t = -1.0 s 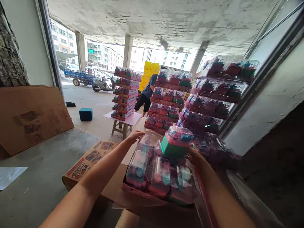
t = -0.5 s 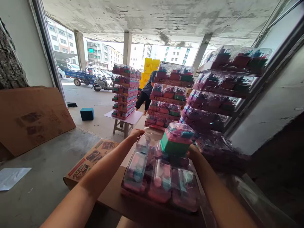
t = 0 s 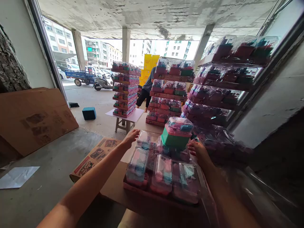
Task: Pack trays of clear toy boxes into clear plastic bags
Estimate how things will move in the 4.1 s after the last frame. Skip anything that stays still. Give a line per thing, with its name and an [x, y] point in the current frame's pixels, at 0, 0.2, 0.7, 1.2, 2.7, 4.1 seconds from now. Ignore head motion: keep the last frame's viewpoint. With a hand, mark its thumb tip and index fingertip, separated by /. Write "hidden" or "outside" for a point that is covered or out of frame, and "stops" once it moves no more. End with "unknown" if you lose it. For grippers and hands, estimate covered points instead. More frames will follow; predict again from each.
left hand: [139, 130]/[140, 133] [127, 154]/[128, 153] [131, 192]/[127, 194] [126, 195]/[124, 194] [128, 186]/[126, 179] [125, 184]/[127, 184]
right hand: [191, 138]/[189, 141] [205, 172]/[200, 174] [191, 212]/[189, 217] [187, 209]/[185, 211] stops

